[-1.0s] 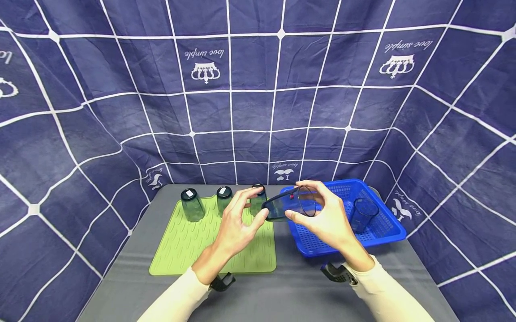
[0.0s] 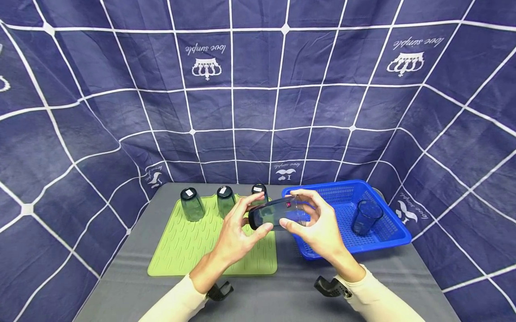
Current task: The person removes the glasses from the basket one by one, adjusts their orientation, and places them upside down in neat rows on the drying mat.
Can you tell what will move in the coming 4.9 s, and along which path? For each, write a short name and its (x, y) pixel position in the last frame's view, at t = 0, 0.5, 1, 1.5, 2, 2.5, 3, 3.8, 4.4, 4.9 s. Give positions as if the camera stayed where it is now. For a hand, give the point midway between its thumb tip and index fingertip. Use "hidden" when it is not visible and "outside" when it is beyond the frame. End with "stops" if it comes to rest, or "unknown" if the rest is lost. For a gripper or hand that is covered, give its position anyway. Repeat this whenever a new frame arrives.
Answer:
dark blue-tinted drinking glass: (277, 213) (274, 214) (273, 215) (272, 215) (269, 216) (266, 217) (263, 216) (255, 214) (244, 212) (239, 210)
left hand: (264, 212) (267, 216) (270, 217) (270, 218) (267, 219) (262, 220) (257, 220) (247, 217) (234, 213) (228, 212)
right hand: (284, 210) (283, 211) (282, 210) (284, 210) (281, 211) (279, 214) (280, 214) (289, 210) (299, 206) (312, 201)

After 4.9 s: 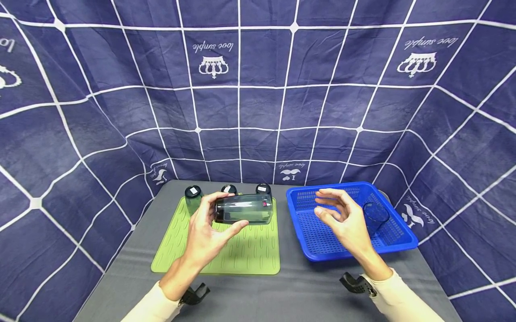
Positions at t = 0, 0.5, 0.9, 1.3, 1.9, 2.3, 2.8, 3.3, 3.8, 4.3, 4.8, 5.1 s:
dark blue-tinted drinking glass: (244, 209) (236, 211) (231, 212) (228, 213) (222, 213) (218, 213) (213, 214) (208, 215) (202, 216) (197, 220) (193, 222) (191, 223)
left hand: (233, 211) (225, 211) (219, 212) (218, 212) (214, 211) (211, 210) (206, 210) (203, 210) (198, 211) (193, 212) (189, 214) (187, 215)
right hand: (317, 203) (327, 201) (333, 200) (336, 200) (342, 198) (347, 197) (350, 200) (354, 200) (356, 201) (359, 201) stops

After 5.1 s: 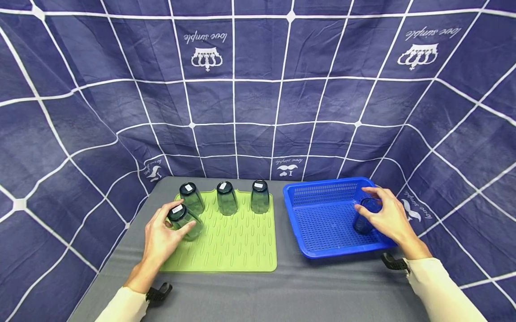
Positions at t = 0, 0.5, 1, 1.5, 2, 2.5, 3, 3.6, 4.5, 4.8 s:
right hand: (360, 199) (361, 201) (363, 207) (363, 208) stops

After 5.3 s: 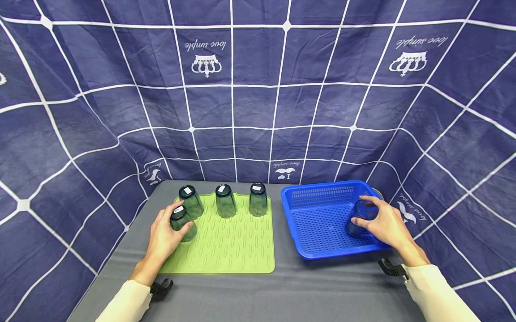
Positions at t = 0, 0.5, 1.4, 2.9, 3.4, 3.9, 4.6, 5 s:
dark blue-tinted drinking glass: (362, 218) (357, 215) (346, 213) (332, 205) (326, 205) (316, 207) (299, 208) (294, 208)
left hand: (180, 215) (180, 215) (179, 215) (196, 209) (212, 208) (226, 209) (240, 210) (250, 211)
right hand: (356, 209) (351, 207) (341, 206) (330, 198) (328, 197) (320, 200) (304, 203) (301, 204)

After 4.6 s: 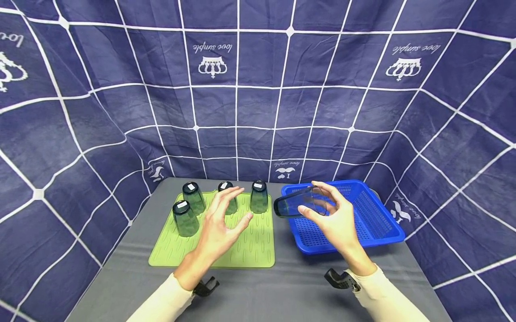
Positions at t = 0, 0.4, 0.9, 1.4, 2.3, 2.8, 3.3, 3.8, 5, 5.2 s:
dark blue-tinted drinking glass: (300, 203) (295, 203) (291, 202) (284, 199) (274, 199) (266, 201) (264, 204) (261, 207) (257, 208) (255, 207)
left hand: (243, 204) (253, 205) (262, 205) (262, 202) (260, 201) (260, 202) (258, 206) (254, 210) (248, 209) (246, 208)
right hand: (305, 198) (302, 199) (299, 198) (294, 195) (287, 192) (278, 194) (276, 197) (273, 200) (269, 201) (268, 201)

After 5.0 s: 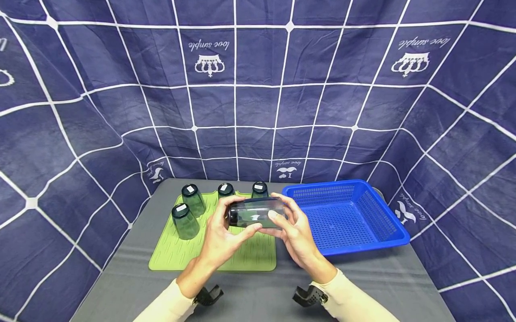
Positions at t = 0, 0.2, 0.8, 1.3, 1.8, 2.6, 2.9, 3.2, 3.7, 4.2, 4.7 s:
dark blue-tinted drinking glass: (257, 213) (254, 212) (243, 207) (234, 207) (229, 209) (225, 211) (225, 212) (226, 214) (226, 217) stops
left hand: (248, 215) (246, 213) (234, 208) (225, 208) (221, 207) (218, 208) (220, 208) (222, 208) (223, 210) stops
right hand: (269, 206) (269, 205) (278, 204) (276, 206) (282, 208) (301, 206) (308, 204) (313, 204) (319, 204) (322, 207) (324, 207)

